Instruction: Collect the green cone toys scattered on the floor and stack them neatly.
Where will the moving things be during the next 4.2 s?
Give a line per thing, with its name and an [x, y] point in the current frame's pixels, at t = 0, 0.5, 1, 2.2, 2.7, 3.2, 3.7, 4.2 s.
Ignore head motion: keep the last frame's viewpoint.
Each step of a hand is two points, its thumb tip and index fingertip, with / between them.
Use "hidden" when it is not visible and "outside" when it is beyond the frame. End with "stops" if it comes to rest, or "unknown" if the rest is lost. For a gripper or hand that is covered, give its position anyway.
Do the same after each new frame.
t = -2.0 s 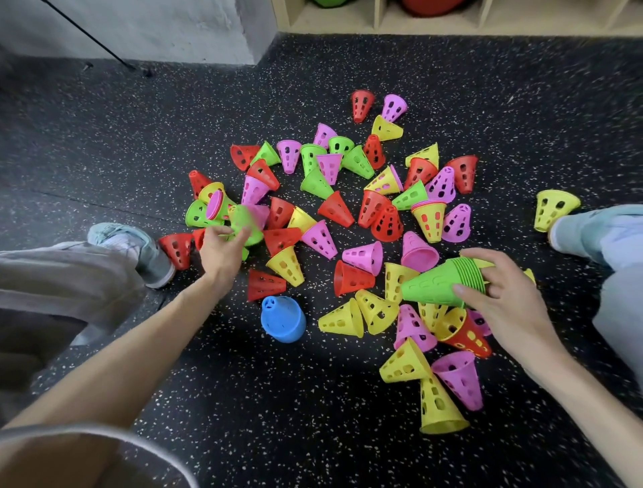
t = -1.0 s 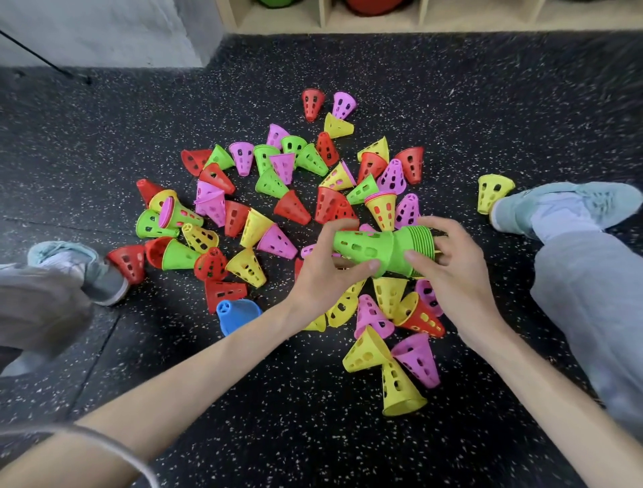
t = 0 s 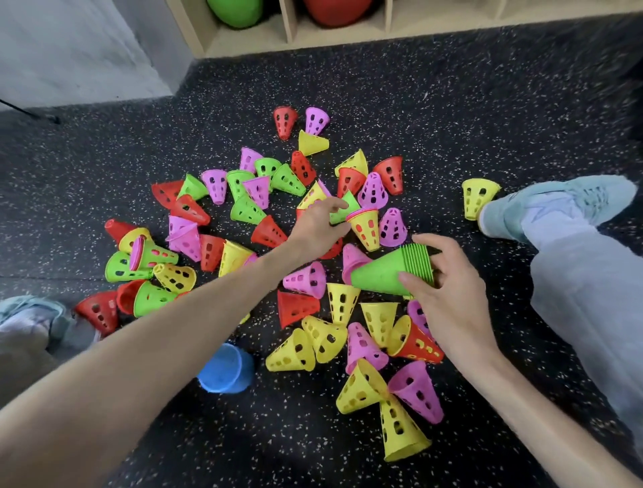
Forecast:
stack of green cones: [396, 271] [402, 265] [396, 260] [370, 292] [369, 296] [363, 311] [347, 324] [349, 323]
left hand: [348, 223]/[346, 205] [344, 208]/[353, 192] [341, 207]/[332, 204] [374, 322]/[355, 249] [374, 323]/[359, 258] [236, 281]/[234, 270] [160, 314]/[143, 295] [155, 292]/[143, 281]
right hand: [398, 274]/[410, 237] [404, 269]/[417, 233] [400, 266]/[410, 230] [379, 300]/[385, 253] [370, 309]/[378, 258] [366, 316]/[372, 269] [349, 331]/[349, 282] [352, 329]/[353, 283]

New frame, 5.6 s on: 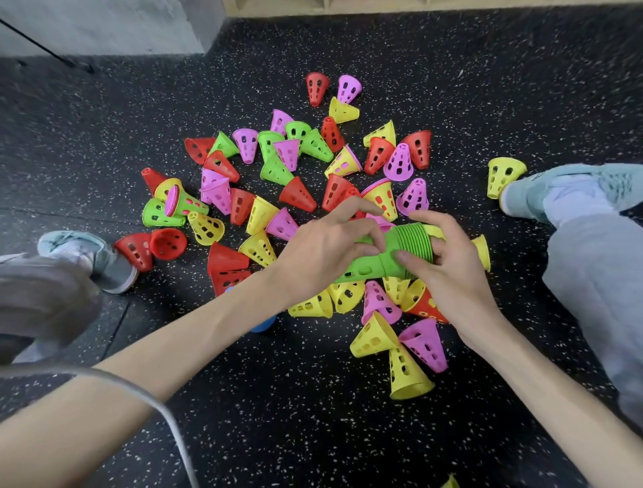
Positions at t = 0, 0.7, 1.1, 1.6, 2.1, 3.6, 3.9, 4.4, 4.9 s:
stack of green cones: [404, 250] [393, 248] [391, 246] [386, 247] [368, 250] [233, 235] [188, 224] [185, 224] [201, 225]
green perforated cone: [189, 203] [189, 203] [189, 203] [189, 203] [189, 203] [165, 215] [166, 236] [189, 278] [156, 267]
pink perforated cone: [172, 200] [172, 200] [172, 200] [172, 200] [172, 200] [170, 237] [169, 258] [194, 301] [162, 285]
left hand: [379, 247]/[378, 241] [389, 262]/[380, 225] [385, 267]/[382, 222] [379, 259]/[378, 222] [252, 206]/[253, 199] [174, 230]/[154, 228] [176, 250]/[153, 237] [200, 291]/[176, 264] [168, 266]/[148, 256]
right hand: [396, 255]/[407, 214] [393, 251]/[403, 213] [391, 253]/[407, 210] [390, 252]/[409, 207] [372, 256]/[384, 215] [241, 240]/[235, 197] [194, 225]/[192, 184] [183, 219]/[192, 181] [197, 217]/[208, 183]

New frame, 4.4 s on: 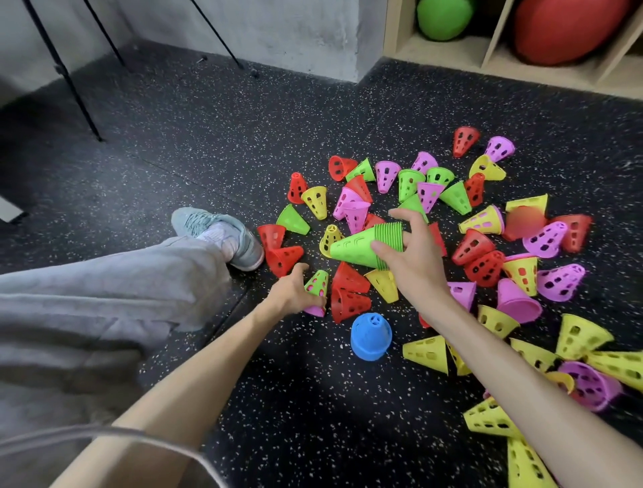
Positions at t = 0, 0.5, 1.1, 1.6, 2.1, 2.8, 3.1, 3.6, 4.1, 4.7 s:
stack of green cones: [370, 246] [380, 250] [389, 247] [380, 247] [380, 250] [390, 256] [379, 254] [396, 231] [436, 241] [438, 249]
green perforated cone: [318, 285] [306, 270] [357, 247] hidden hidden hidden hidden hidden hidden hidden
green perforated cone: [292, 219] [292, 219] [292, 219] [292, 219] [292, 219] [295, 221] [302, 225] [319, 234] [370, 259] hidden
pink perforated cone: [315, 308] [303, 287] stops
left hand: [325, 301]/[305, 267] [316, 271]/[298, 255] [352, 248]/[338, 233] [359, 256]/[346, 237] [363, 259]/[348, 240] [304, 230]/[302, 220] [291, 223]/[300, 221] [326, 213]/[330, 214] [389, 243]/[389, 243] [436, 265]/[428, 225]
right hand: [373, 241]/[389, 210] [383, 243]/[400, 214] [392, 240]/[409, 213] [393, 248]/[404, 218] [385, 253]/[401, 221] [388, 262]/[407, 231] [378, 261]/[396, 231] [396, 238]/[418, 202] [432, 248]/[449, 211] [436, 254]/[458, 213]

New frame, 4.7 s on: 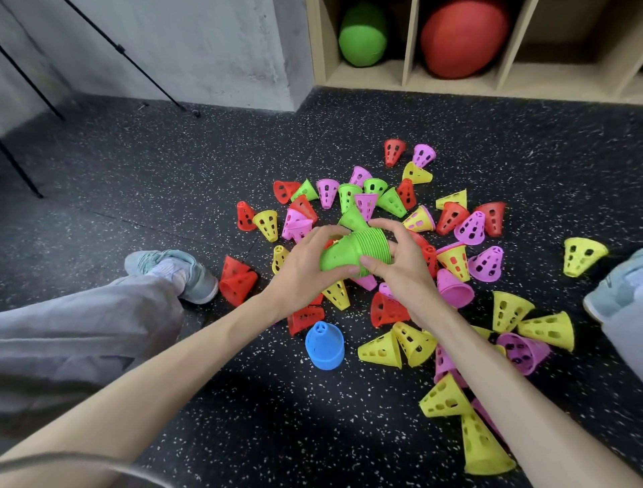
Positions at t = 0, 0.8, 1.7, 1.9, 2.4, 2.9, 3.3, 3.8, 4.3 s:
stack of green cones: [358, 253] [364, 242] [390, 243] [386, 222] [374, 221] [387, 250] [380, 257] [382, 252] [372, 239]
green perforated cone: [353, 218] [353, 218] [351, 227] [337, 222] [325, 245] [349, 254] hidden hidden hidden
left hand: [357, 267]/[347, 232] [367, 257]/[359, 221] [338, 220]/[345, 214] [331, 211]/[338, 207] [329, 233]/[335, 230] [362, 257]/[353, 228] [387, 276]/[376, 230] [391, 271]/[380, 223] [385, 254]/[375, 212]
right hand: [357, 257]/[366, 218] [362, 247]/[375, 212] [391, 242]/[406, 219] [388, 220]/[406, 200] [374, 221]/[392, 191] [382, 253]/[395, 217] [379, 263]/[389, 223] [378, 260]/[386, 220] [372, 240]/[378, 208]

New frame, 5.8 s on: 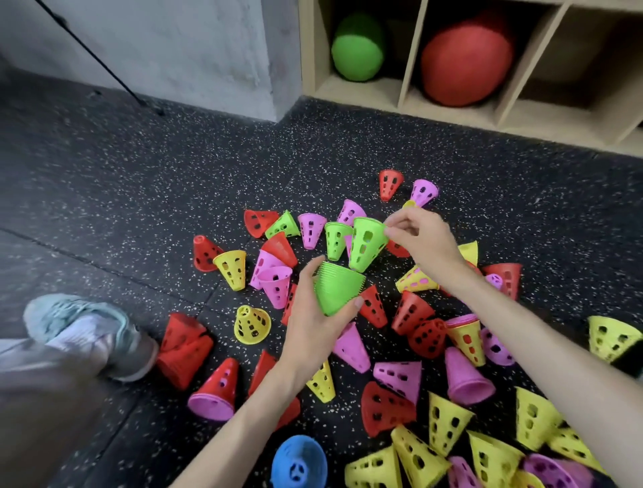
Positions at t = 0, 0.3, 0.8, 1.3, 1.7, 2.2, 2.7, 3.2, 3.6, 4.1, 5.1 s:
stack of green cones: [338, 287] [320, 290] [312, 312] [329, 288] [353, 260] [356, 260] [377, 235] [374, 250] [359, 298] [361, 300] [316, 273]
green perforated cone: [367, 242] [323, 264] hidden hidden hidden hidden hidden hidden hidden hidden hidden
green perforated cone: [284, 224] [284, 224] [284, 224] [284, 224] [284, 224] [290, 225] [296, 220] [330, 282] hidden hidden hidden
left hand: [362, 300]/[325, 258] [346, 306]/[301, 258] [344, 337]/[285, 270] [348, 323]/[310, 258] [292, 240]/[284, 223] [292, 237]/[293, 215] [299, 235]/[284, 221] [345, 307]/[325, 253] [353, 329]/[335, 278] [372, 328]/[352, 265] [338, 285]/[303, 248]
right hand: [387, 231]/[384, 228] [342, 267]/[341, 266] [307, 337]/[311, 311] [322, 304]/[333, 262] [351, 267]/[366, 235] [358, 266]/[369, 238] [377, 245]/[394, 220] [362, 263]/[384, 225] [359, 300]/[380, 265] [362, 301]/[369, 273] [353, 240]/[344, 222]

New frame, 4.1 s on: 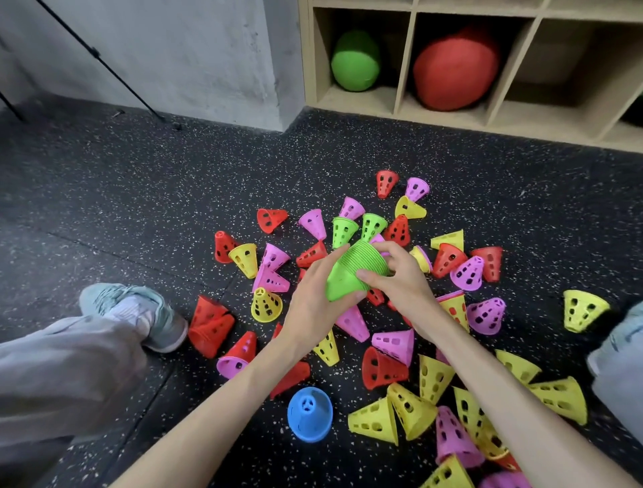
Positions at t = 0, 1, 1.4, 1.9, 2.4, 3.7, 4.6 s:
stack of green cones: [356, 271] [321, 256] [320, 261] [322, 268] [323, 270] [320, 265] [363, 264]
green perforated cone: [343, 230] [340, 229] [342, 238] [339, 232] [327, 244] hidden hidden
green perforated cone: [373, 225] [373, 225] [373, 225] [373, 225] [373, 225] [367, 228] [391, 223]
left hand: [365, 291]/[348, 243] [339, 266]/[310, 236] [339, 269]/[310, 241] [342, 277]/[313, 246] [341, 282]/[312, 247] [337, 276]/[309, 245] [380, 288]/[351, 234]
right hand: [356, 271]/[362, 250] [352, 231]/[345, 217] [353, 236]/[345, 228] [353, 227]/[347, 216] [336, 243]/[328, 235] [371, 227]/[357, 220] [406, 225]/[397, 208]

